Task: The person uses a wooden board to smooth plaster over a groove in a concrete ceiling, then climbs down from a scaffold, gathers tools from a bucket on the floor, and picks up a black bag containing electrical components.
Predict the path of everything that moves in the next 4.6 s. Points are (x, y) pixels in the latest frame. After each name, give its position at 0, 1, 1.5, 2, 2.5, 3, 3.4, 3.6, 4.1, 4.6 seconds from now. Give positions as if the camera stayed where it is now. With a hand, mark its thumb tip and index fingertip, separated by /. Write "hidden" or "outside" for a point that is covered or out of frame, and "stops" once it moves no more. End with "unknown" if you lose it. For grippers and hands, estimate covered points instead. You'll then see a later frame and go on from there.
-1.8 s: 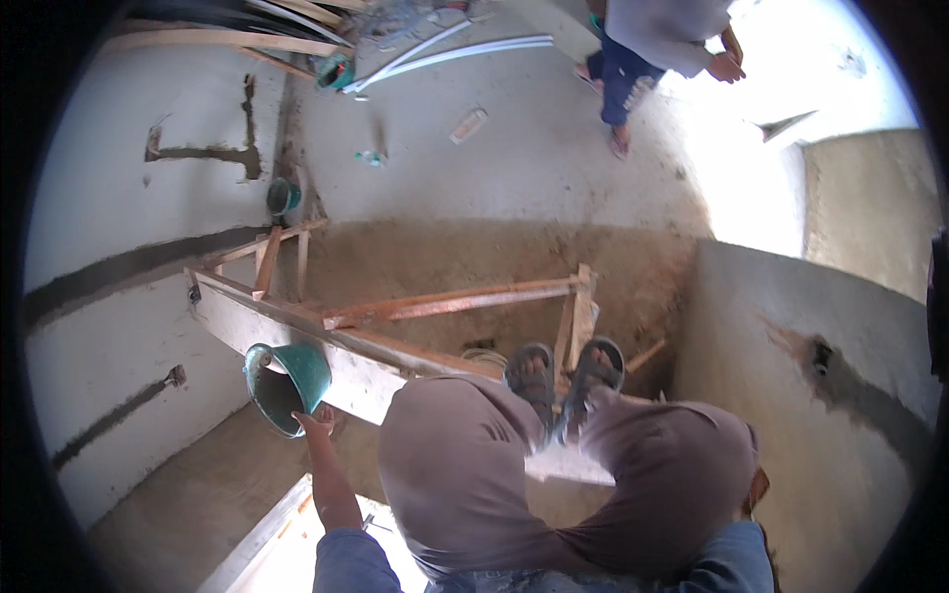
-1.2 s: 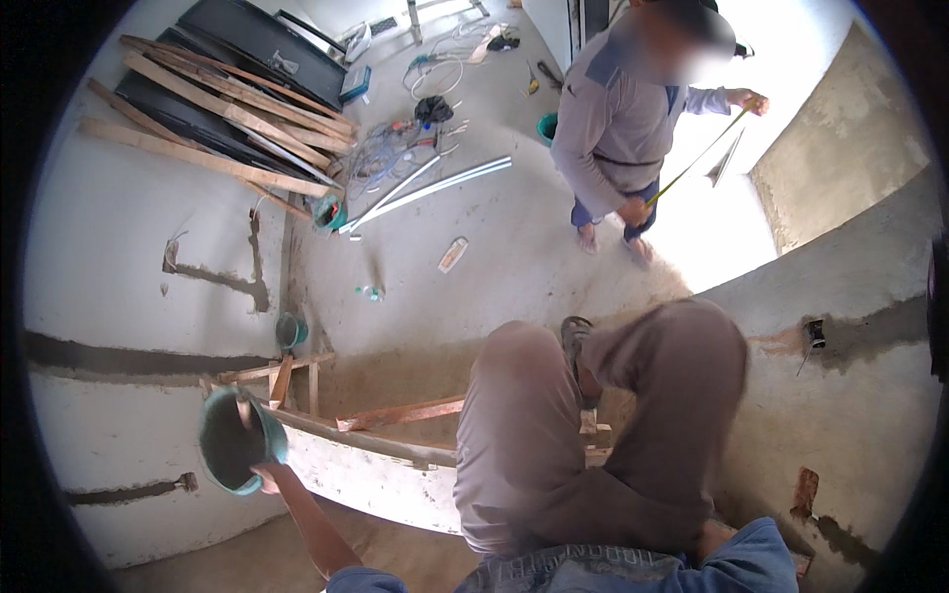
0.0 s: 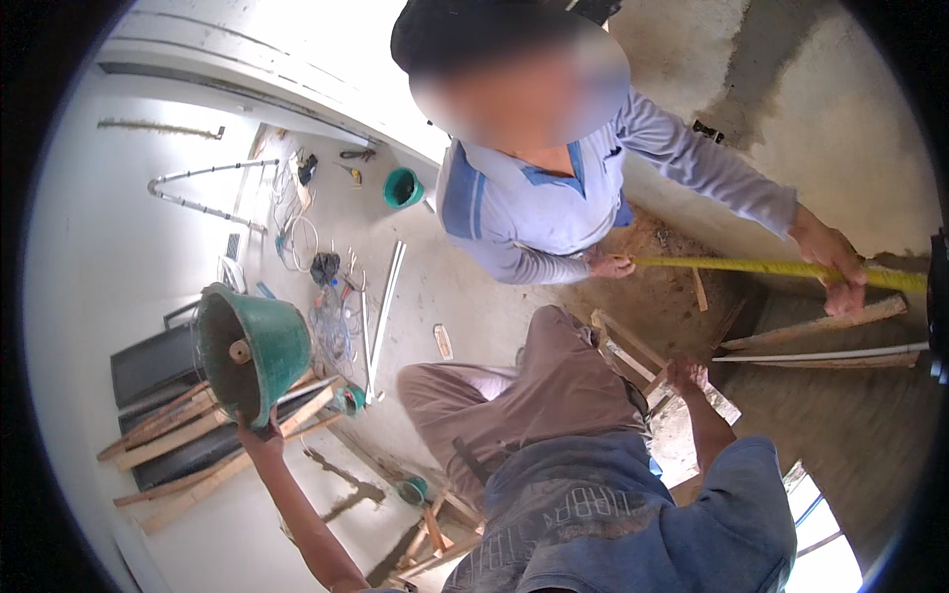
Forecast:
green bucket of mortar: (252, 353) (419, 274) (425, 273) (404, 272) (386, 312) (417, 360) (428, 382) (429, 385) (422, 376) (419, 382)
left hand: (240, 407)/(248, 396) (395, 290)/(399, 285) (388, 278)/(390, 279) (381, 287)/(381, 293) (373, 323)/(385, 313) (402, 369)/(407, 366) (409, 389)/(422, 389) (412, 390)/(423, 389) (406, 381)/(417, 382) (434, 348)/(441, 342)
right hand: (671, 368)/(675, 355) (596, 355)/(607, 337) (398, 231)/(396, 215) (375, 248)/(379, 246) (371, 316)/(365, 313) unknown

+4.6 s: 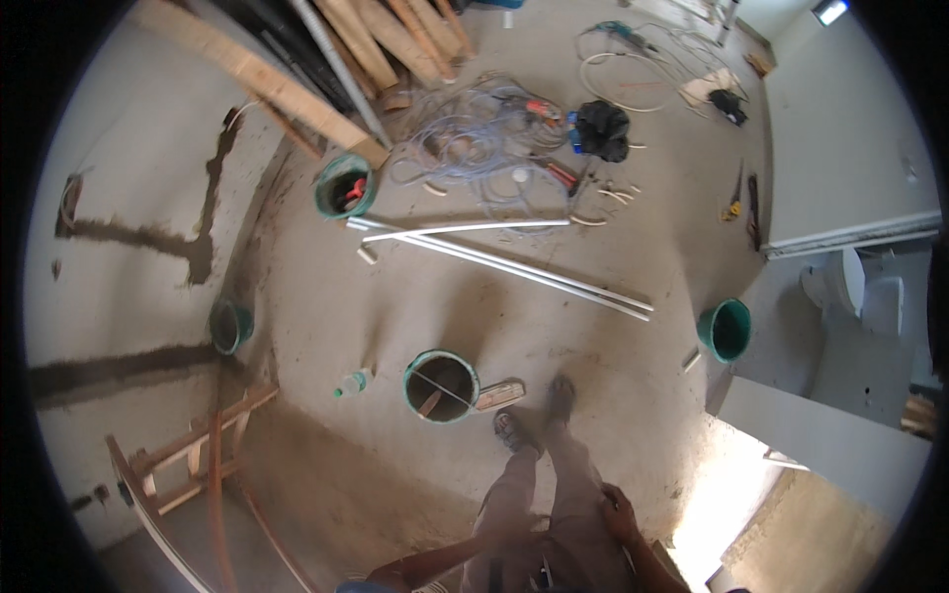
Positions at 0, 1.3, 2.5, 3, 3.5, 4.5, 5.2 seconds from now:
red-handled pliers: (560, 173) (560, 173) (556, 174) (559, 184) (433, 180) (347, 175) (345, 173)
bunch of screwdrivers and hand tools: hidden (579, 202) (571, 205) (576, 209) (463, 202) (550, 283) (430, 146)
left hand: (544, 529)/(546, 515) (500, 237)/(527, 253) (467, 242)/(493, 245) (477, 247)/(503, 249) (472, 258)/(498, 260) (378, 162)/(359, 162) (402, 207)/(402, 211)
right hand: (602, 500)/(604, 488) (586, 200)/(592, 200) (564, 198)/(566, 190) (571, 213)/(575, 208) (451, 197)/(456, 201) (537, 291)/(543, 292) (417, 160)/(423, 160)

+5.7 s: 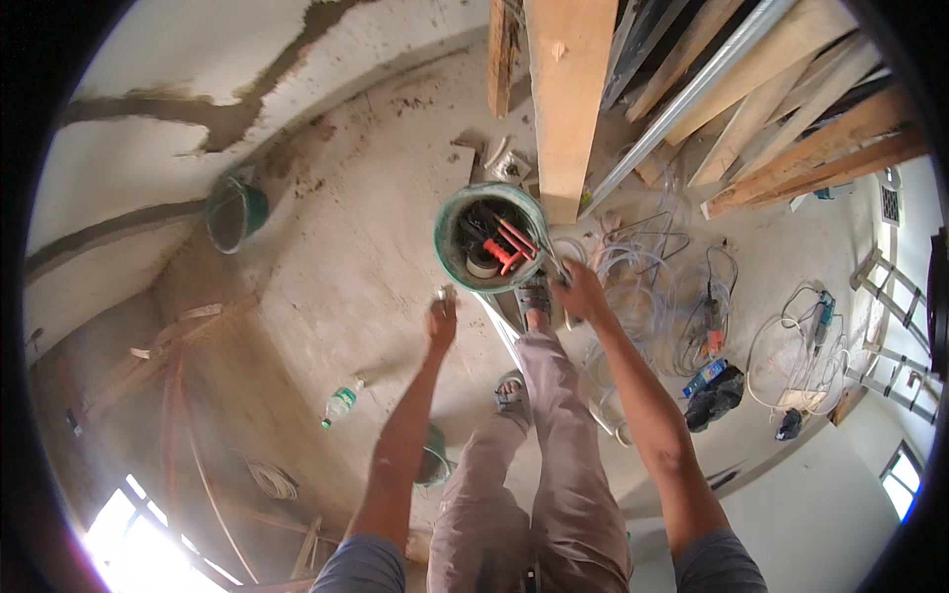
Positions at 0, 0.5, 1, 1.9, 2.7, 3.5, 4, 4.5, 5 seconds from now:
green bucket of tools: (491, 237) (491, 237) (491, 237) (491, 237) (491, 237) (486, 235) (491, 252) (535, 373) (588, 485)
bunch of screwdrivers and hand tools: (560, 276) (548, 228) (547, 241) (539, 255) (525, 231) (501, 243) (491, 261) (553, 414) (580, 513)
white socket plate: (513, 168) (513, 168) (507, 173) (512, 169) (473, 231) (771, 467) stops
left hand: (448, 300)/(446, 299) (511, 175)/(507, 166) (532, 190)/(531, 185) (518, 178)/(508, 155) (476, 234)/(459, 222) (487, 410)/(479, 404) (482, 464)/(479, 454) (452, 499)/(453, 492) (506, 491)/(502, 480)
right hand: (545, 282)/(556, 261) (539, 243)/(541, 222) (535, 255)/(534, 239) (533, 270)/(528, 248) (518, 248)/(521, 232) (487, 258)/(490, 231) (479, 288)/(486, 270) (537, 430)/(560, 388) (568, 522)/(573, 508)

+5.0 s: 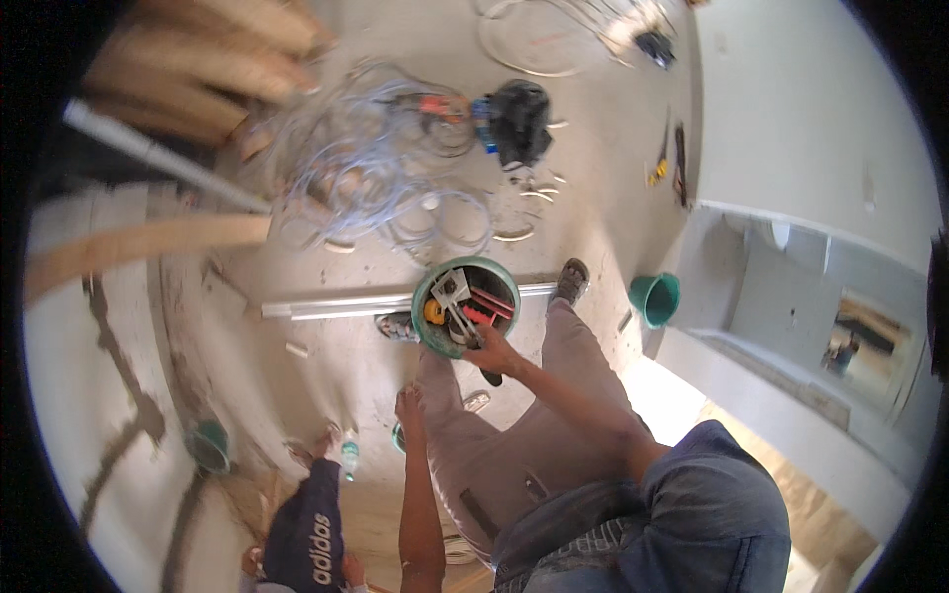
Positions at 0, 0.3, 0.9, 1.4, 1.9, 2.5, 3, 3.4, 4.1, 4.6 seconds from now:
green bucket of tools: (466, 307) (547, 298) (680, 186) (698, 103) (693, 79) stops
bunch of screwdrivers and hand tools: (469, 335) (554, 320) (722, 267) (718, 239) (715, 219) (705, 144) (675, 99) (688, 80) (680, 88) (694, 62)
black looped cable bundle: (681, 163) (681, 163) (681, 163) (681, 163) (681, 163) (681, 163) (681, 163) (673, 158) (688, 147) (709, 117)
left hand: (412, 388)/(415, 383) (533, 306)/(534, 307) (684, 167)/(684, 182) (716, 99)/(712, 104) (713, 92)/(701, 89) (712, 95)/(702, 87) (676, 96)/(674, 103) (692, 86)/(686, 89) (683, 90)/(678, 92) (701, 68)/(694, 68)
right hand: (463, 354)/(463, 339) (550, 344)/(547, 312) (721, 263)/(717, 262) (664, 301)/(664, 299) (719, 222)/(715, 223) (705, 141)/(704, 146) (682, 128)/(677, 129) (665, 179)/(675, 180) (683, 176)/(690, 179) (708, 150)/(715, 150)

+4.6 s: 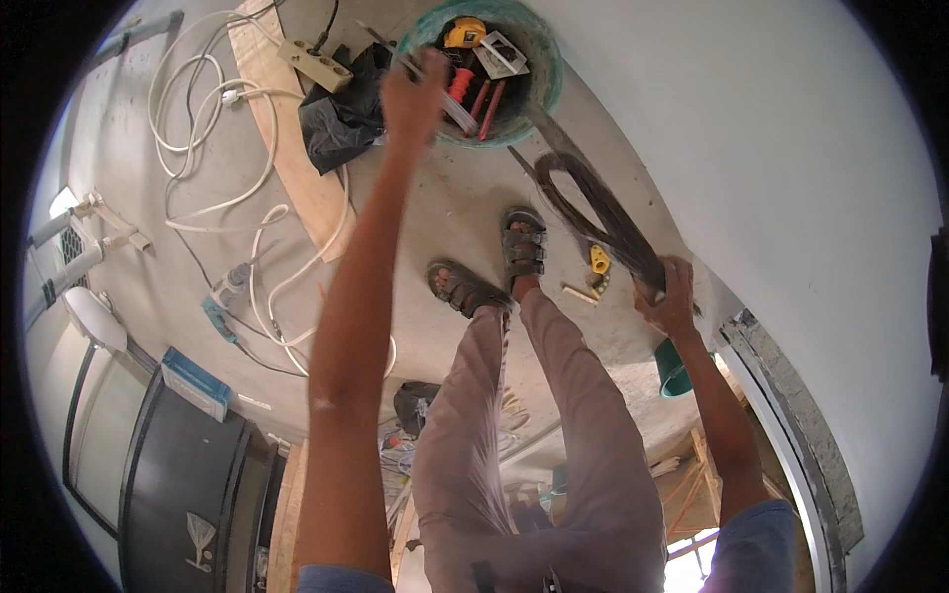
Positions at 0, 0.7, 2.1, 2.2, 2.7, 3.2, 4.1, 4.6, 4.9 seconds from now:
bunch of screwdrivers and hand tools: (418, 74) (472, 382) (500, 354) (504, 351) (466, 359) (440, 374) (486, 357) stops
black looped cable bundle: (601, 215) (547, 79) (489, 39) stops
yellow-handled hand saw: (592, 252) (592, 252) (556, 81) (551, 66) (494, 111) stops
orange hacksaw blade: (334, 319) (334, 319) (334, 319) (334, 319) (334, 319) (343, 297) (485, 80) stops
black plastic bag: (344, 116) (344, 116) (344, 116) (344, 116) (344, 116) (344, 116) (344, 116) (344, 116) (358, 161)
left hand: (447, 61)/(440, 74) (466, 349)/(475, 341) (506, 347)/(509, 334) (504, 341)/(508, 327) (461, 352)/(467, 344) (421, 363)/(432, 356) (482, 345)/(487, 346) (481, 338)/(486, 337) (475, 337)/(481, 335)
right hand: (641, 293)/(662, 258) (555, 137)/(569, 107) (606, 146)/(622, 120) (604, 118)/(620, 93) (375, 256)/(372, 253) (373, 271)/(370, 266) (544, 132)/(553, 129) (407, 159)/(404, 138) (376, 180)/(392, 167)

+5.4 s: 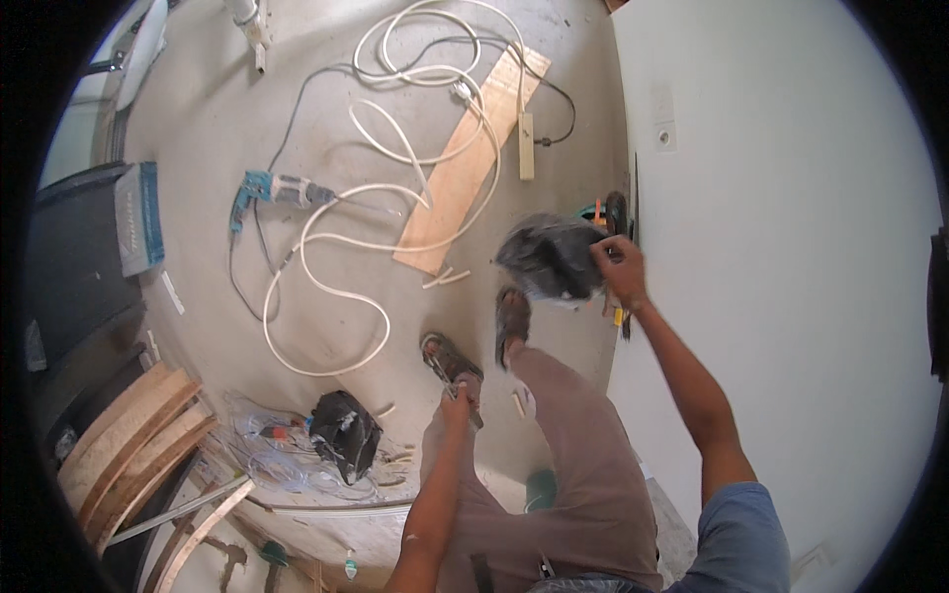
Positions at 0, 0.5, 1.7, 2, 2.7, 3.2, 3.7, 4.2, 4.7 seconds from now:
bunch of screwdrivers and hand tools: (460, 397) (451, 326) (485, 249) (483, 254) (457, 279) (441, 395) (461, 355) (474, 337) (454, 411)
black plastic bag: (552, 258) (597, 129) (597, 93) stops
beige power strip with white cord: (526, 145) (526, 145) (474, 210) (488, 225) (423, 252) (410, 359) (437, 322) (445, 307) (426, 379)
black drill plug with cord: (544, 142) (544, 142) (487, 208) (498, 226) (531, 222) (566, 108) (474, 261) (371, 243) (371, 243)
left hand: (463, 383)/(466, 390) (450, 305)/(457, 313) (462, 217)/(480, 227) (469, 229)/(491, 232) (417, 249)/(430, 258) (405, 373)/(424, 361) (423, 332)/(445, 327) (436, 318)/(450, 320) (418, 389)/(432, 384)
right hand: (593, 248)/(597, 247) (622, 127)/(625, 121) (485, 205)/(492, 201) (490, 225)/(496, 227) (537, 222)/(540, 217) (561, 125)/(561, 115) (458, 262)/(462, 251) (463, 268)/(462, 272) (464, 169)/(464, 175)

